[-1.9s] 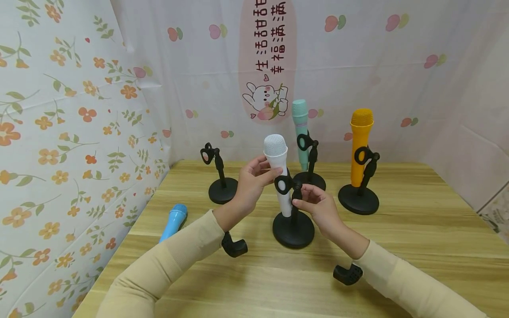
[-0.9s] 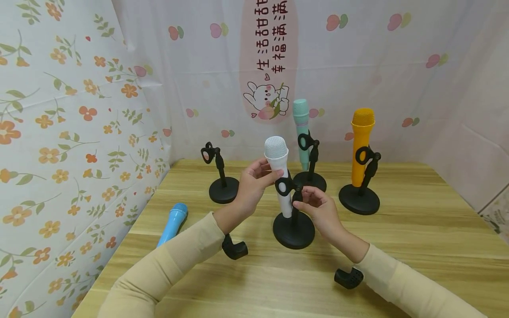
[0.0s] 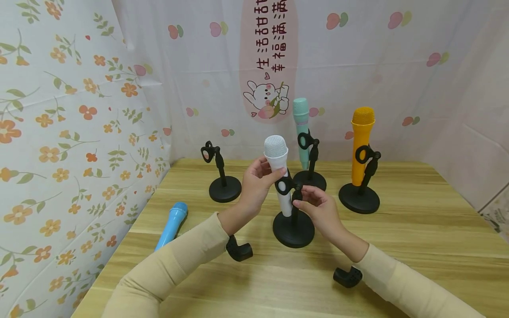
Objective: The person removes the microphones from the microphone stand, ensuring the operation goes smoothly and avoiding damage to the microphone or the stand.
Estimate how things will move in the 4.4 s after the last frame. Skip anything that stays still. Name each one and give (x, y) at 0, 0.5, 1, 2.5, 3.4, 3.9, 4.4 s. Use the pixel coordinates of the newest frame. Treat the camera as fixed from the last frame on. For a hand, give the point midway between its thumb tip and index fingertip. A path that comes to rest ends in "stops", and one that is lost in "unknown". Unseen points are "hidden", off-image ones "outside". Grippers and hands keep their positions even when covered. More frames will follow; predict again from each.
white microphone: (280, 173) (280, 173) (281, 173) (280, 171) (279, 167) (277, 164) (276, 162)
left hand: (284, 163) (284, 163) (284, 164) (283, 160) (281, 155) (279, 151) unknown

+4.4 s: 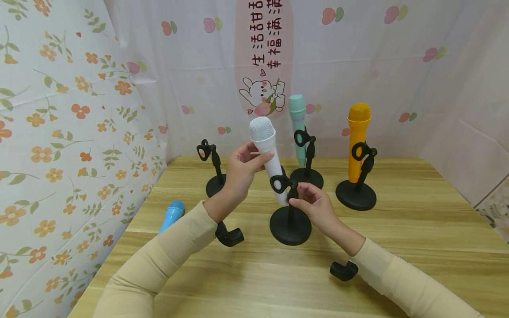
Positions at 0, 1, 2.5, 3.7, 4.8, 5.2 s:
white microphone: (271, 160) (269, 156) (260, 151) (255, 152) (250, 153) (249, 154)

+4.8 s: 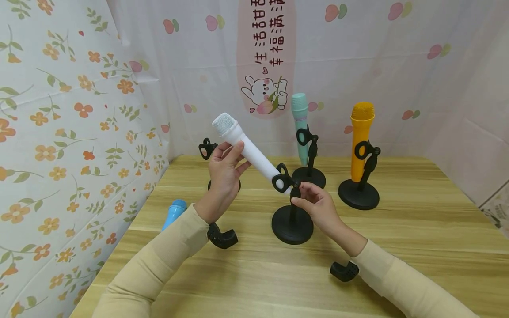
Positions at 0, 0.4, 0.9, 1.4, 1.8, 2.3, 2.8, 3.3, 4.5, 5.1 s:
white microphone: (252, 152) (251, 153) (248, 157) (246, 159) (244, 161) (243, 163) (237, 165) (230, 174) (222, 194) (218, 205)
black microphone stand: (293, 211) (293, 211) (293, 211) (293, 211) (293, 211) (293, 211) (294, 211) (293, 210) (289, 198) (284, 186)
left hand: (241, 142) (238, 142) (234, 145) (230, 149) (227, 151) (226, 152) (222, 156) (217, 161) (214, 176) (212, 184)
right hand: (297, 194) (297, 194) (297, 194) (298, 194) (298, 194) (298, 193) (298, 193) (299, 193) (294, 179) (290, 164)

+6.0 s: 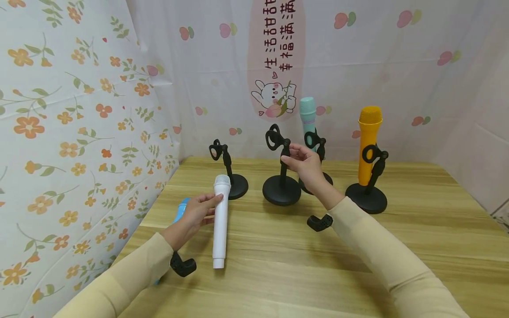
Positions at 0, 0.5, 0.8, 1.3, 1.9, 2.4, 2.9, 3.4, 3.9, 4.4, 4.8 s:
white microphone: (220, 220) (215, 225) (213, 229) (210, 231) (207, 238) stops
black microphone stand: (283, 174) (277, 170) (274, 168) (273, 166) (270, 165) (269, 165) stops
left hand: (223, 197) (221, 203) (220, 206) (217, 208) (215, 217) stops
right hand: (287, 151) (281, 146) (277, 145) (274, 143) (271, 144) (271, 145) (271, 146) (270, 147) (268, 149) stops

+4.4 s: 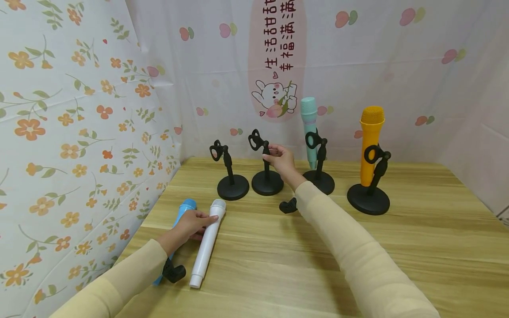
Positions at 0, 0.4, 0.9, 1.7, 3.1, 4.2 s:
white microphone: (208, 242) (209, 244) (211, 244) (210, 222) stops
left hand: (216, 220) (216, 220) (216, 220) (212, 215) (243, 176) (283, 148)
right hand: (267, 150) (267, 151) (267, 150) (276, 152) (302, 163) (330, 158)

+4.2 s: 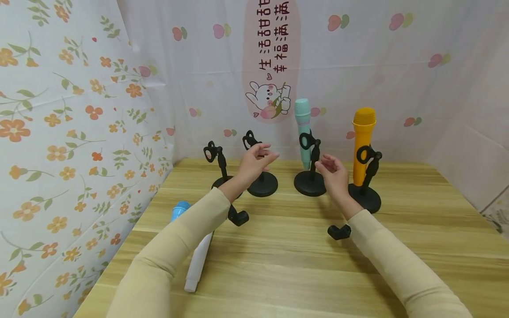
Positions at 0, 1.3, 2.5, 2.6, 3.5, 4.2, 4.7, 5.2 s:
black microphone stand: (313, 169) (313, 169) (314, 169) (314, 169) (314, 170) (315, 173) (316, 178) (316, 185)
left hand: (278, 149) (303, 121) (304, 115) (304, 115) (305, 114) (305, 116) (306, 118) (306, 124)

